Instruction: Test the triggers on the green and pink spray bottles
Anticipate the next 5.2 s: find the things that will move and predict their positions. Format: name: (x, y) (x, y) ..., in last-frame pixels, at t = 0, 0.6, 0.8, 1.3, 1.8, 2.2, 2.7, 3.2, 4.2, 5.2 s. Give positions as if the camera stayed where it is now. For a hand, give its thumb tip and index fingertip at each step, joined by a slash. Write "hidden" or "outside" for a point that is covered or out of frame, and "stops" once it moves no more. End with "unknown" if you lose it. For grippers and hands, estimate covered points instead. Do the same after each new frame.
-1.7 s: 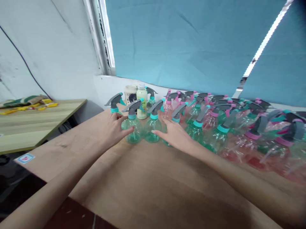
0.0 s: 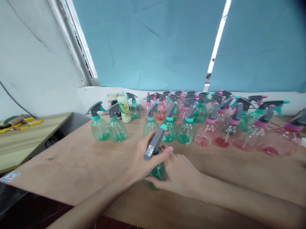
green spray bottle with grey trigger head: (157, 164) (195, 152) (198, 150) (200, 146) (199, 146) (199, 146) (198, 146) (199, 144) hidden (199, 145)
left hand: (172, 148)/(169, 135) (202, 139)/(209, 132) (204, 138)/(209, 135) (203, 137)/(204, 135) (201, 139)/(204, 136) (201, 138)/(207, 134) stops
right hand: (148, 178)/(153, 156) (207, 164)/(199, 147) (208, 165)/(200, 148) (204, 167)/(196, 150) stops

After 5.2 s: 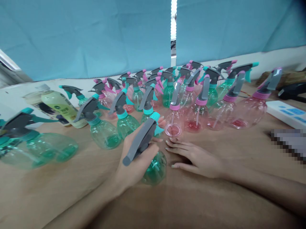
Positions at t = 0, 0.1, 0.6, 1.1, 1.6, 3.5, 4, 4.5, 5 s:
left hand: (156, 145)/(157, 137) (156, 145)/(159, 134) (157, 146)/(166, 127) (160, 146)/(171, 127) (155, 147)/(166, 133) unknown

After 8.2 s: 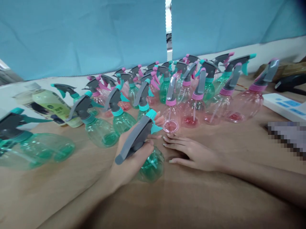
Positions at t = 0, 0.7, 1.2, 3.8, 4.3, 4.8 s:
left hand: (153, 142)/(155, 134) (154, 143)/(154, 132) (153, 143)/(156, 129) (155, 139)/(159, 127) (155, 142)/(157, 126) (155, 141)/(157, 124)

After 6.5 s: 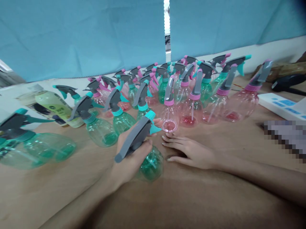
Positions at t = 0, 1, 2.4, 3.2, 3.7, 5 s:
green spray bottle with grey trigger head: (148, 156) (149, 160) (65, 162) (73, 143) (74, 140) (70, 136)
green spray bottle with grey trigger head: (98, 127) (98, 127) (98, 127) (99, 132) (102, 133) (141, 164)
left hand: (152, 140)/(155, 134) (164, 144)/(153, 120) (60, 165)/(54, 157) (70, 144)/(63, 139) (71, 142)/(64, 137) (154, 156)/(154, 142)
right hand: (170, 162)/(161, 143) (170, 162)/(161, 143) (106, 152)/(107, 139) (89, 140)/(100, 113) (88, 144)/(106, 122) (128, 188)/(131, 152)

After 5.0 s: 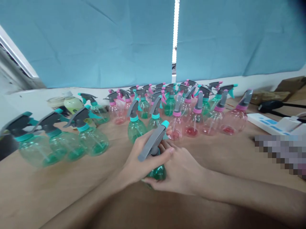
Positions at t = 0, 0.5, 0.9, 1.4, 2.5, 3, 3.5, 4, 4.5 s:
green spray bottle with grey trigger head: (157, 160) (154, 155) (152, 155) (151, 156) (148, 155) stops
left hand: (172, 149)/(170, 140) (158, 140)/(166, 128) (159, 134)/(163, 126) (156, 136)/(161, 136) (153, 139)/(156, 137) (156, 135)/(160, 133) (157, 135)/(159, 135) (157, 134)/(160, 135) (157, 136)/(159, 132)
right hand: (146, 180)/(147, 151) (174, 184)/(164, 151) (174, 177)/(164, 155) (174, 174)/(165, 155) stops

